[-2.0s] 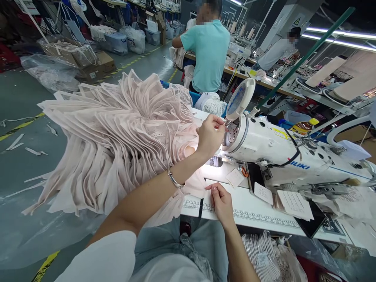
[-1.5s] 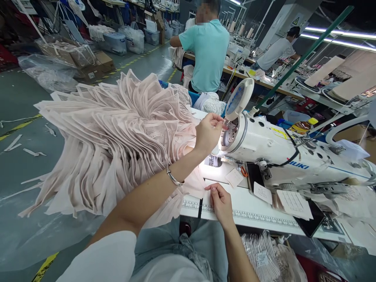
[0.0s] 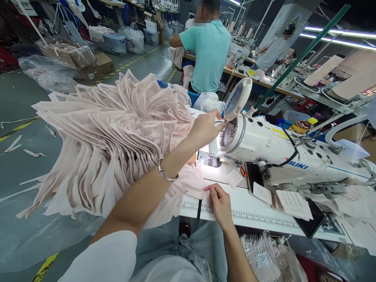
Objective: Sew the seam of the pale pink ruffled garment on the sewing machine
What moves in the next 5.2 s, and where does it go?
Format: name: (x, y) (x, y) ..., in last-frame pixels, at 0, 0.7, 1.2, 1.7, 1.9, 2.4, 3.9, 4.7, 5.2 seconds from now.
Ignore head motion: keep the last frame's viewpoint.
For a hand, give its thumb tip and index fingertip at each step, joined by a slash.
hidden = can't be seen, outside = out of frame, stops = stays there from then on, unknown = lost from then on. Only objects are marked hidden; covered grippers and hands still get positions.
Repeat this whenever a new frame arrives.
pale pink ruffled garment: (186, 185) (180, 195) (184, 185) (185, 183) (185, 183) (183, 196) (189, 177) (193, 176) (190, 176)
orange thread snips: (242, 171) (242, 171) (242, 171) (242, 171) (242, 171) (242, 171) (242, 171) (236, 190) (231, 205)
left hand: (225, 126)/(220, 126) (208, 173)/(210, 176) (273, 97)/(280, 108) (227, 121)/(222, 118) unknown
right hand: (210, 185)/(203, 190) (207, 189)/(200, 194) (210, 186)/(203, 190) (209, 186)/(202, 191) (209, 187)/(202, 191) (209, 187)/(201, 191) (237, 267)/(238, 260) (246, 170)/(242, 168) (228, 203)/(226, 202)

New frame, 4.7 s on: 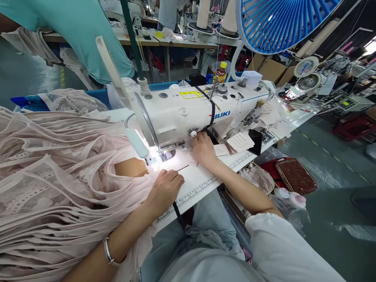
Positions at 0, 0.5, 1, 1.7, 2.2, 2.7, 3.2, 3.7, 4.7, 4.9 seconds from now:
pale pink ruffled garment: (147, 188) (144, 191) (158, 190) stops
orange thread snips: (199, 165) (201, 180) (201, 173) (209, 171) stops
left hand: (182, 178)/(183, 183) (182, 176)/(182, 182) (167, 169)/(168, 172) (158, 154)/(158, 157) (158, 152)/(158, 156) unknown
right hand: (197, 141)/(194, 142) (197, 181)/(196, 182) (199, 175)/(200, 172) (254, 123)/(257, 118) unknown

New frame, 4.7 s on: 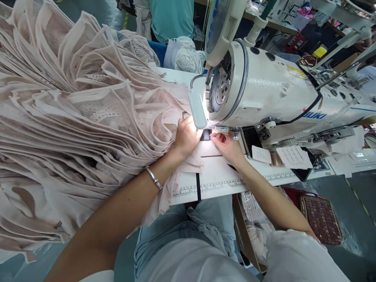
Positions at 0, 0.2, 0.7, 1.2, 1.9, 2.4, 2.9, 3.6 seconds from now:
left hand: (199, 127)/(196, 130) (198, 126)/(197, 130) (197, 129)/(200, 131) (211, 152)/(210, 156) (200, 132)/(197, 137) stops
right hand: (211, 137)/(212, 140) (204, 129)/(205, 130) (210, 131)/(209, 131) (213, 149)/(214, 158) outside/(342, 133) outside/(372, 118) unknown

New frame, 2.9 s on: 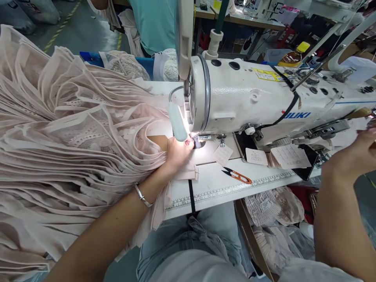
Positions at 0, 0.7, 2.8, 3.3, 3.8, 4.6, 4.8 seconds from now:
pale pink ruffled garment: (183, 172) (183, 172) (183, 172) (183, 172) (183, 172) (177, 167) (179, 164)
left hand: (190, 141)/(187, 146) (189, 142)/(186, 146) (190, 142)/(188, 146) (190, 141)/(187, 145) (183, 148)/(189, 146) (181, 138)/(181, 139) (179, 133)/(178, 130)

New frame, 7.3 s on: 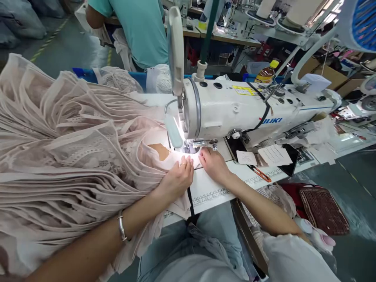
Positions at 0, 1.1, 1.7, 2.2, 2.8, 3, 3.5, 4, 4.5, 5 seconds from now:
pale pink ruffled garment: (176, 161) (170, 160) (170, 164) (179, 172) (180, 173) (180, 173) (181, 173) (181, 173) (181, 173) (166, 160)
left hand: (186, 170)/(194, 161) (186, 168)/(193, 161) (188, 167)/(193, 162) (179, 148)/(179, 146) (179, 145)/(181, 151) (179, 145)/(181, 151) (178, 145)/(181, 150) (178, 144)/(180, 151) (179, 143)/(180, 151) (187, 163)/(188, 164)
right hand: (201, 155)/(200, 156) (195, 156)/(190, 157) (202, 156)/(190, 153) (205, 156)/(189, 151) stops

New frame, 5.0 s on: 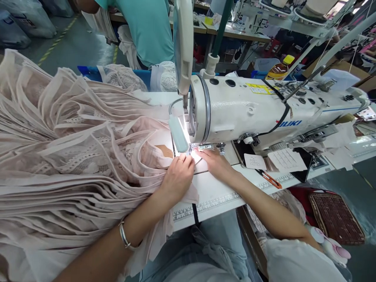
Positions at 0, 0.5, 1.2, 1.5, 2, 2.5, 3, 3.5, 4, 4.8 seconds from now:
pale pink ruffled garment: (169, 163) (170, 163) (173, 164) (173, 163) (173, 162) (171, 161) (172, 161) (181, 174) (183, 175) (183, 178)
left hand: (191, 166)/(192, 167) (190, 167)/(194, 166) (192, 168)/(198, 163) (191, 168)/(197, 162) (190, 167)/(198, 161) (189, 166)/(197, 159) (189, 166)/(198, 158) (182, 159)/(184, 159) (187, 160)/(190, 160) (191, 163)/(191, 166)
right hand: (208, 159)/(193, 151) (207, 159)/(193, 151) (208, 159)/(194, 153) (207, 159)/(194, 153) (204, 158)/(193, 154) (204, 157)/(194, 157) (204, 156)/(194, 156) (206, 162)/(194, 159) (207, 161)/(193, 158) (208, 159)/(197, 163)

